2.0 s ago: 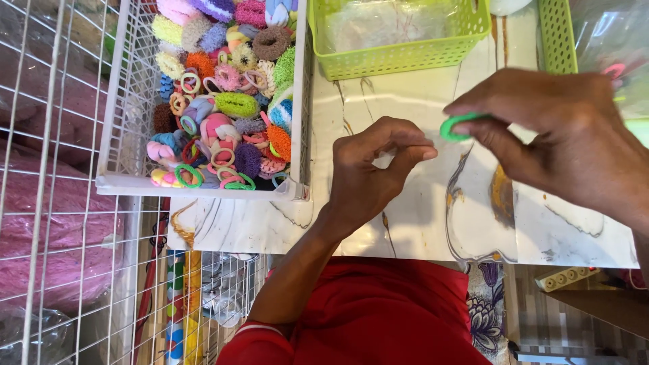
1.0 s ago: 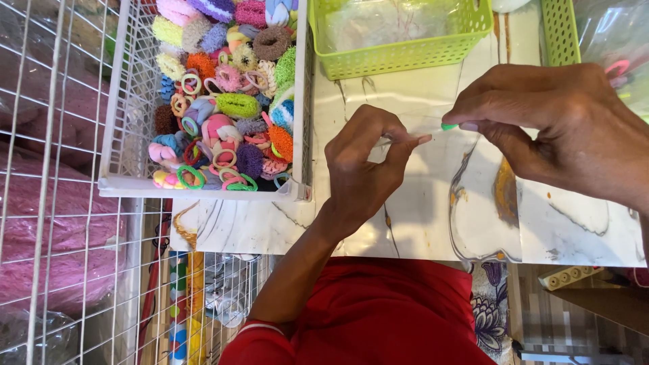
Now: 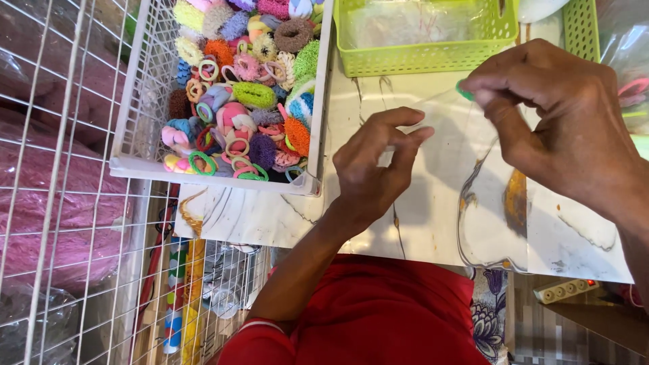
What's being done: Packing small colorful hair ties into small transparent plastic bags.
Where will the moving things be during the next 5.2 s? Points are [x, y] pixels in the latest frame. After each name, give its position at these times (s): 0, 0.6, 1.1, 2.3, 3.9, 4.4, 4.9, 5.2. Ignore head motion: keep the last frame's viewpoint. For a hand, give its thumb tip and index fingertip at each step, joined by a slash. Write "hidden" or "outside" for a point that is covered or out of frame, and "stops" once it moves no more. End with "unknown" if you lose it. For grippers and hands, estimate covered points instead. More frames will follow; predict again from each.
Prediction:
green hair tie: [464, 90] [459, 105] [451, 113] [471, 116] [508, 126] hidden hidden hidden
small transparent plastic bag: [438, 103] [455, 101] [445, 108] [449, 87] [525, 93] [618, 98] outside outside
left hand: [423, 130]/[407, 140] [487, 187]/[458, 143] [462, 143]/[441, 132] [465, 129]/[442, 96] [496, 121]/[501, 109] [515, 142]/[515, 133] [518, 147]/[518, 141] [520, 145]/[519, 141]
right hand: [491, 99]/[476, 85] [476, 102]/[469, 99] [465, 112]/[456, 111] [490, 119]/[482, 105] [527, 126]/[527, 116] unknown

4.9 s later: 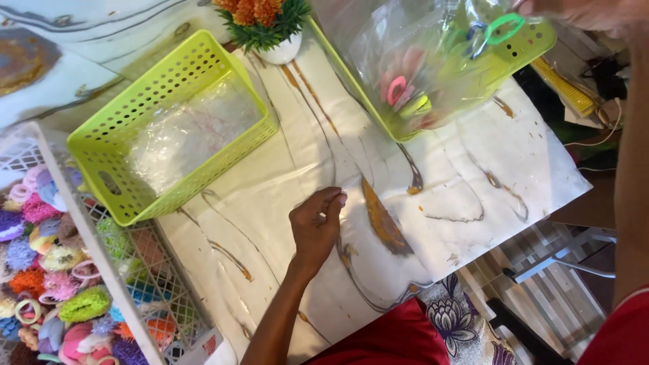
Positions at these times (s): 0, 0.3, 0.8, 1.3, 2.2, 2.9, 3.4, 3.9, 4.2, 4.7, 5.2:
green hair tie: hidden hidden [454, 34] [450, 50] [450, 50] hidden hidden hidden hidden hidden hidden
small transparent plastic bag: [442, 86] [478, 54] [445, 42] [442, 53] [442, 53] hidden hidden hidden hidden hidden hidden
small transparent plastic bag: hidden hidden hidden hidden hidden hidden hidden hidden [200, 128] [188, 119] [132, 206]
left hand: [342, 197]/[339, 189] [342, 195]/[340, 189] [341, 195]/[338, 188] [340, 196]/[339, 190] [336, 203]/[336, 195] [243, 229]/[239, 223] [232, 224]/[229, 219] [235, 223]/[231, 219] [235, 222]/[234, 218] [235, 223]/[234, 218] [208, 255]/[180, 219]

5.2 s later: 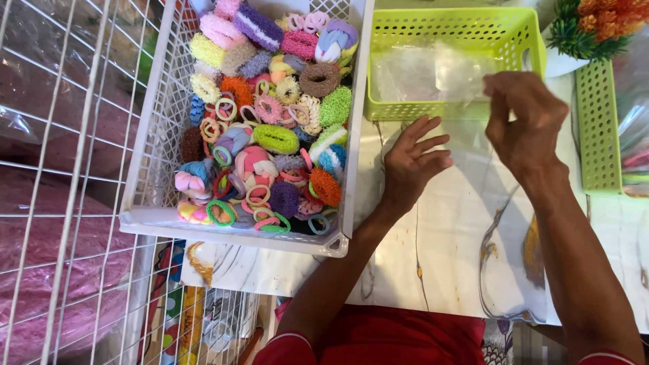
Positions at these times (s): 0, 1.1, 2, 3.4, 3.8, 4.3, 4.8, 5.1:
small transparent plastic bag: [461, 79] [456, 144] [458, 151] [464, 148] [459, 149] [460, 147] [464, 158] [464, 153]
left hand: [448, 159]/[429, 119] [437, 154]/[436, 140] [428, 151]/[432, 144] [445, 165]/[445, 145] [442, 163]/[442, 150] [442, 158]/[435, 138] [449, 160]/[441, 142] [441, 152]/[443, 151]
right hand: [500, 88]/[487, 83] [478, 132]/[492, 122] [475, 154]/[488, 145] [479, 156]/[483, 153] [475, 158]/[472, 154] [472, 161]/[461, 151] [458, 176]/[450, 161] [472, 160]/[456, 153]

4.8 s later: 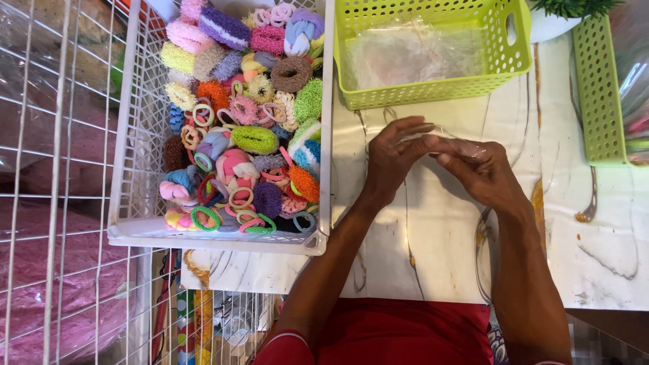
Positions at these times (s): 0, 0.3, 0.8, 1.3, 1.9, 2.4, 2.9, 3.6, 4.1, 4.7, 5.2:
small transparent plastic bag: [448, 138] [447, 133] [455, 138] [448, 137] [452, 141] [449, 134] [443, 135] [444, 139] [437, 150] [432, 153] [427, 157]
left hand: [432, 142]/[426, 123] [424, 135]/[427, 132] [434, 148]/[426, 120] [432, 147]/[425, 119] [429, 142]/[434, 133] [429, 142]/[433, 134] [442, 155]/[422, 115] [437, 153]/[434, 122] [423, 165]/[437, 131] [422, 162]/[430, 136] [422, 167]/[430, 138]
right hand: [443, 158]/[434, 143] [455, 140]/[438, 134] [451, 151]/[437, 135] [447, 156]/[436, 141] [453, 152]/[438, 138] [464, 139]/[447, 136] [460, 140]/[453, 139] [443, 155]/[442, 147] [428, 170]/[428, 160] [429, 169]/[429, 161] [427, 170]/[426, 165]

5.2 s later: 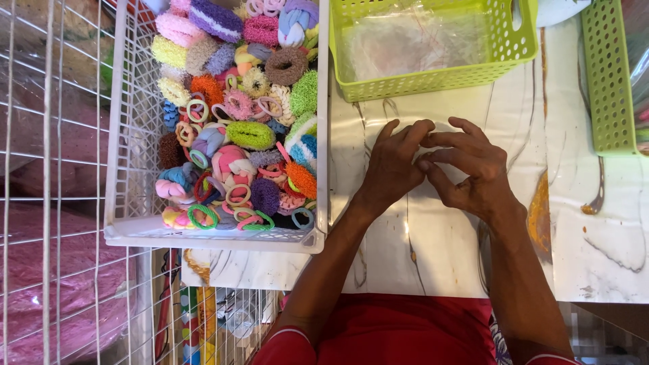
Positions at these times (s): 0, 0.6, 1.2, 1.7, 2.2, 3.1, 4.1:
small transparent plastic bag: [428, 149] [437, 148] [433, 148] [428, 149] [428, 150] [444, 144] [444, 156]
left hand: [423, 159]/[431, 130] [427, 159]/[437, 130] [423, 157]/[432, 135] [424, 158]/[430, 139] [425, 159]/[431, 142] [430, 154]/[433, 140] [429, 177]/[445, 126]
right hand: [428, 163]/[426, 158] [433, 156]/[431, 151] [427, 157]/[429, 152] [426, 156]/[428, 152] [425, 155]/[428, 150] [438, 154]/[436, 146] [469, 197]/[434, 143]

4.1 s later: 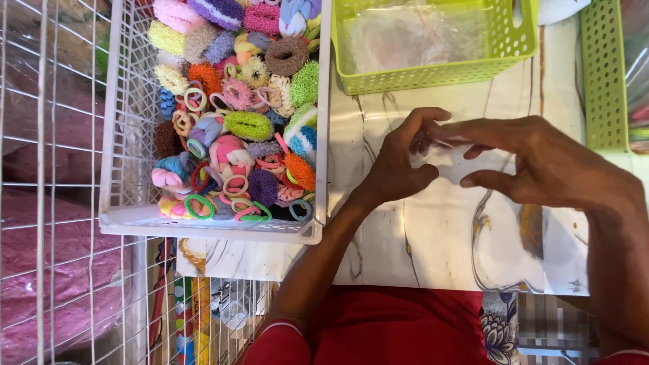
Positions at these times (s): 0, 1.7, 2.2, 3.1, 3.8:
small transparent plastic bag: [444, 147] [456, 162] [300, 192] [84, 287] [246, 189]
green hair tie: [199, 207] [199, 207] [199, 207] [175, 195] [213, 167]
left hand: [428, 168]/[446, 117] [463, 195]/[467, 155] [307, 218]/[292, 181] [94, 296]/[97, 254] [257, 205]/[259, 168]
right hand: [468, 188]/[434, 133] [467, 170]/[443, 162] unknown

